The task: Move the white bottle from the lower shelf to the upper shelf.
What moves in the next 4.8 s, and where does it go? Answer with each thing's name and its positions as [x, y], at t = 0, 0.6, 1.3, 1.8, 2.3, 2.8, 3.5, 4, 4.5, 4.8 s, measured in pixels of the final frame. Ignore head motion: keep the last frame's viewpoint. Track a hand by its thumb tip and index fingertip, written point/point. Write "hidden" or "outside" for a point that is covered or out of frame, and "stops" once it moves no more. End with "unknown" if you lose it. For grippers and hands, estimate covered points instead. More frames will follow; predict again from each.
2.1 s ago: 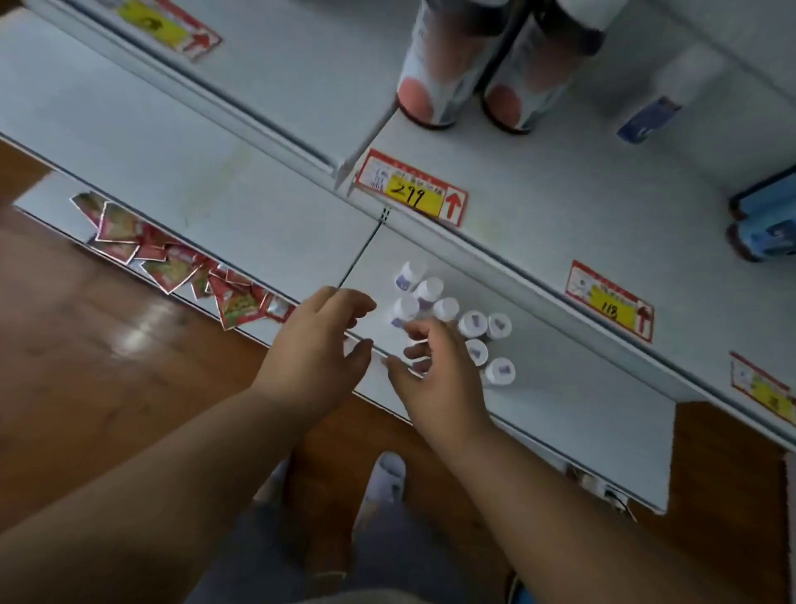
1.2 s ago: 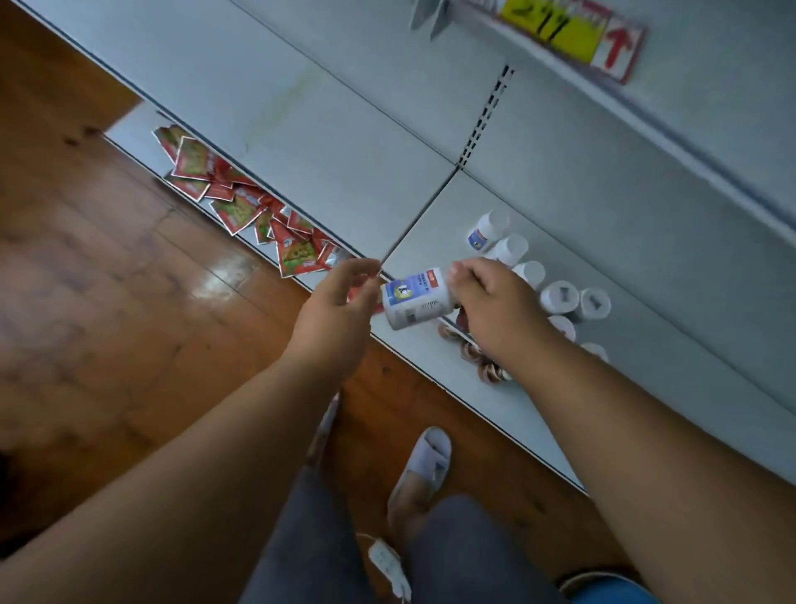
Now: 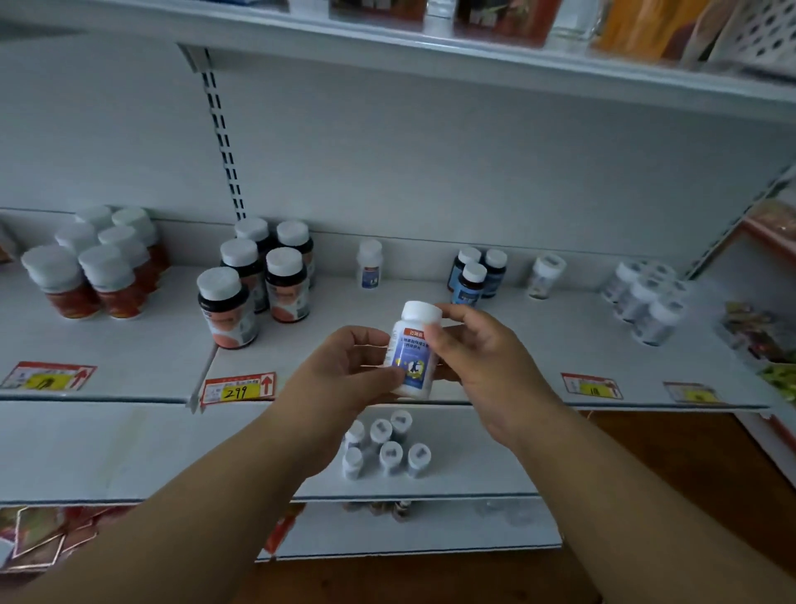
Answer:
small white bottle with blue label: [413, 350] [398, 290] [394, 269] stops
small white bottle with blue label: [314, 421] [314, 421] [314, 421] [314, 421] [314, 421] [314, 421] [298, 431] [243, 514] [301, 397] [375, 317]
left hand: [399, 377]/[391, 349] [383, 301]/[385, 284] [385, 292]/[383, 269] [369, 374]/[369, 344] [319, 479]/[321, 446] [309, 460]/[306, 438] [280, 475]/[278, 457] [229, 544]/[228, 528] [298, 426]/[310, 345] [362, 325]/[372, 282]
right hand: [421, 330]/[424, 311] [390, 296]/[402, 274] [390, 287]/[406, 266] [381, 349]/[393, 313] [327, 466]/[341, 434] [320, 442]/[323, 426] [309, 425]/[303, 416] [265, 476]/[263, 472] [303, 416]/[328, 380] [376, 334]/[389, 309]

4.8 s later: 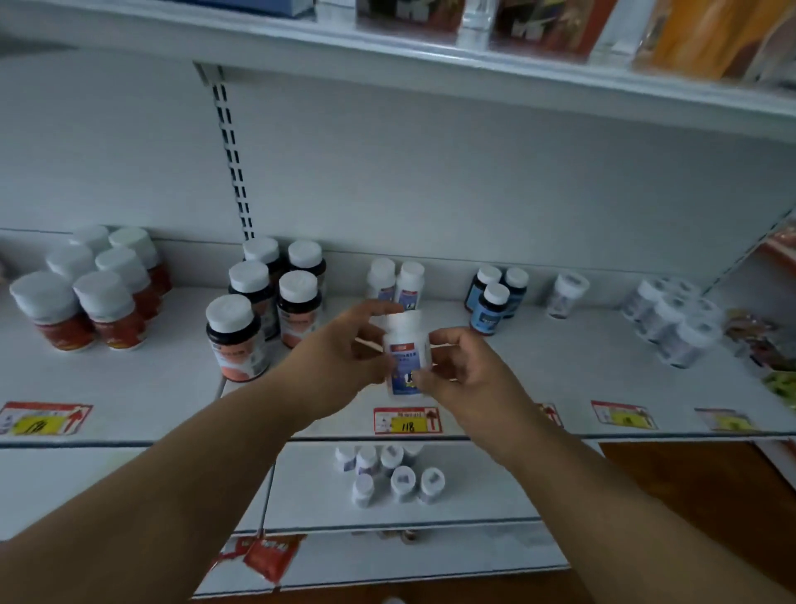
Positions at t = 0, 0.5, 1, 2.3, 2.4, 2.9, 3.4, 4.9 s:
small white bottle with blue label: [407, 354] [383, 308] [388, 303] hidden hidden hidden hidden [386, 303]
small white bottle with blue label: [346, 457] [346, 457] [346, 457] [346, 457] [346, 457] [343, 458] [312, 532] [413, 312]
left hand: [392, 362]/[402, 314] [377, 316]/[382, 285] [373, 326]/[374, 281] [327, 495]/[333, 472] [329, 483]/[332, 460] [337, 454]/[341, 437] [294, 513]/[306, 500] [404, 321]/[393, 315]
right hand: [408, 372]/[421, 345] [383, 323]/[392, 312] [386, 322]/[401, 305] [337, 506]/[344, 482] [335, 498]/[342, 474] [345, 482]/[346, 468] [316, 535]/[324, 513] [411, 317]/[418, 289]

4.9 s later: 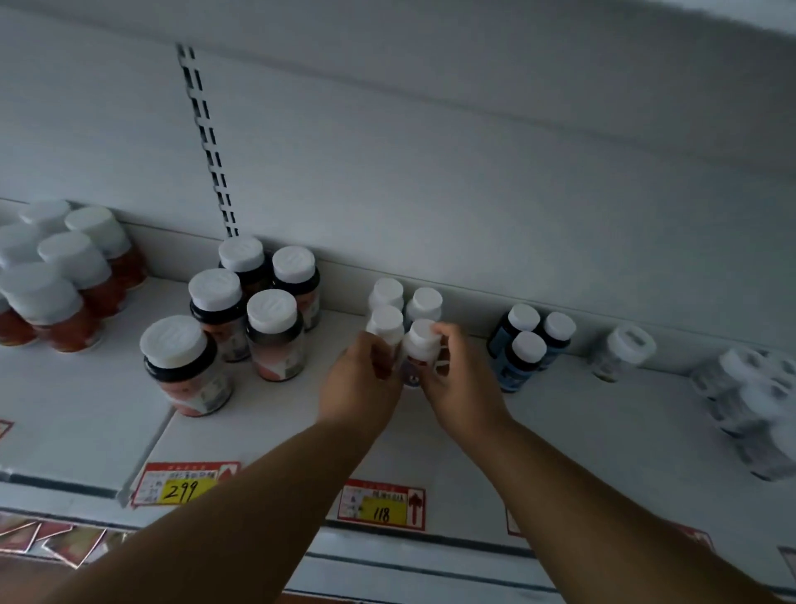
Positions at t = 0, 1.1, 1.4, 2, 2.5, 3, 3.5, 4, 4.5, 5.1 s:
small white bottle with blue label: [419, 351] [426, 333] stops
small white bottle with blue label: [333, 507] [333, 507] [333, 507] [344, 489] [303, 513] outside [278, 516] [380, 361] stops
left hand: [403, 368]/[390, 359] [264, 567]/[277, 527] [266, 601]/[275, 559] [322, 515]/[327, 492] [290, 529]/[287, 494] outside [243, 572]/[243, 522] [373, 384]/[359, 362] [324, 453]/[322, 411] [290, 602]/[292, 553]
right hand: [413, 365]/[428, 328] [267, 577]/[288, 521] [287, 593]/[297, 550] [340, 491]/[346, 467] [308, 509]/[314, 483] outside [272, 521]/[288, 474] [377, 381]/[386, 343] [342, 444]/[361, 394] [318, 588]/[327, 546]

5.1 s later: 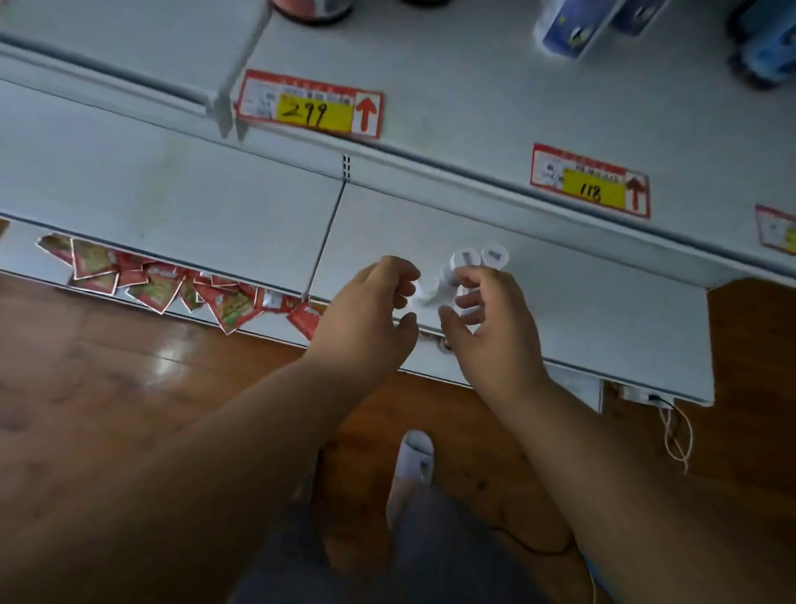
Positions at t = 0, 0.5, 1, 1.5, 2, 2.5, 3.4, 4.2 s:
small white bottle with blue label: [425, 290] [418, 291] [407, 349] [497, 209] outside outside [669, 0] [669, 0]
left hand: [414, 313]/[416, 266] [410, 312]/[406, 283] [425, 382]/[403, 349] [441, 237]/[474, 242] [793, 24]/[758, 5] [664, 35]/outside [541, 274]/[593, 218] [460, 298]/[458, 284]
right hand: [442, 308]/[453, 270] [419, 289]/[421, 267] [446, 308]/[440, 334] [619, 131]/[624, 95] outside [673, 23]/outside [591, 253]/[669, 184] [461, 317]/[468, 303]

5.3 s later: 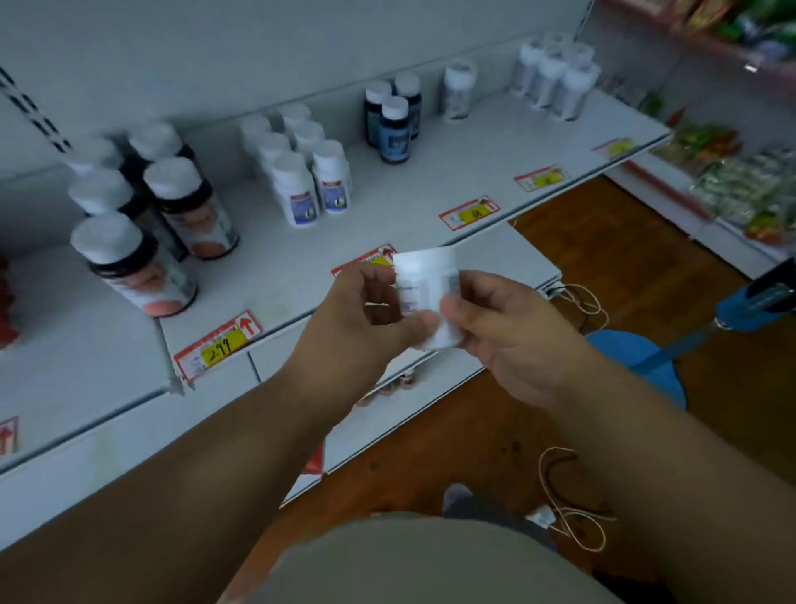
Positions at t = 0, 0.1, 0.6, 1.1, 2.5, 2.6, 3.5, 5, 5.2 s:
wide white bottle with stickered lid: [428, 296] [446, 271] [527, 165] [515, 123] [481, 80] [488, 74] hidden [485, 74] [485, 74]
wide white bottle with stickered lid: [410, 329] [410, 329] [410, 329] [410, 329] [410, 329] [410, 329] [410, 329] [474, 208] [505, 149]
left hand: [430, 318]/[404, 283] [423, 284]/[420, 267] [510, 167]/[510, 148] [529, 120]/[513, 97] [491, 108]/[476, 91] [498, 105]/[486, 86] [444, 351]/[423, 331] [474, 227]/[460, 213] [504, 163]/[491, 151]
right hand: [448, 304]/[423, 284] [472, 274]/[443, 262] [546, 155]/[526, 156] [538, 106]/[525, 102] [500, 90]/[494, 54] [507, 92]/[501, 50] [453, 342]/[437, 328] [493, 174]/[474, 162] [525, 126]/[511, 103]

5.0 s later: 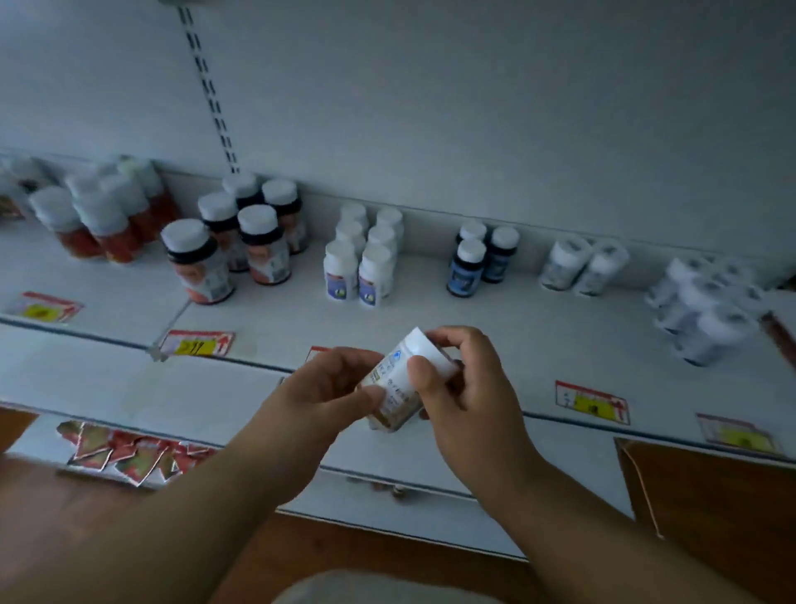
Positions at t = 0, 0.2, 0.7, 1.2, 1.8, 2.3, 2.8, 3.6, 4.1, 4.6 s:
wide white bottle with stickered lid: [405, 379] [499, 344] [571, 291] [569, 283] stops
wide white bottle with stickered lid: [367, 418] [367, 418] [367, 418] [367, 418] [367, 418] [367, 418] [369, 412] [312, 479] [342, 407] [607, 322]
left hand: [380, 396]/[389, 374] [477, 358]/[478, 339] [559, 307]/[553, 293] [557, 304]/[545, 276] [422, 390]/[420, 345] [359, 460]/[352, 429] [359, 436]/[350, 417] [301, 512]/[292, 482] [301, 428]/[333, 423] [595, 350]/[593, 317]
right hand: [412, 360]/[424, 338] [510, 337]/[520, 306] [568, 297]/[581, 274] [568, 302]/[583, 269] [425, 385]/[440, 337] [369, 472]/[371, 435] [366, 420]/[369, 399] [320, 468]/[328, 448] [344, 395]/[348, 372] [611, 313]/[622, 286]

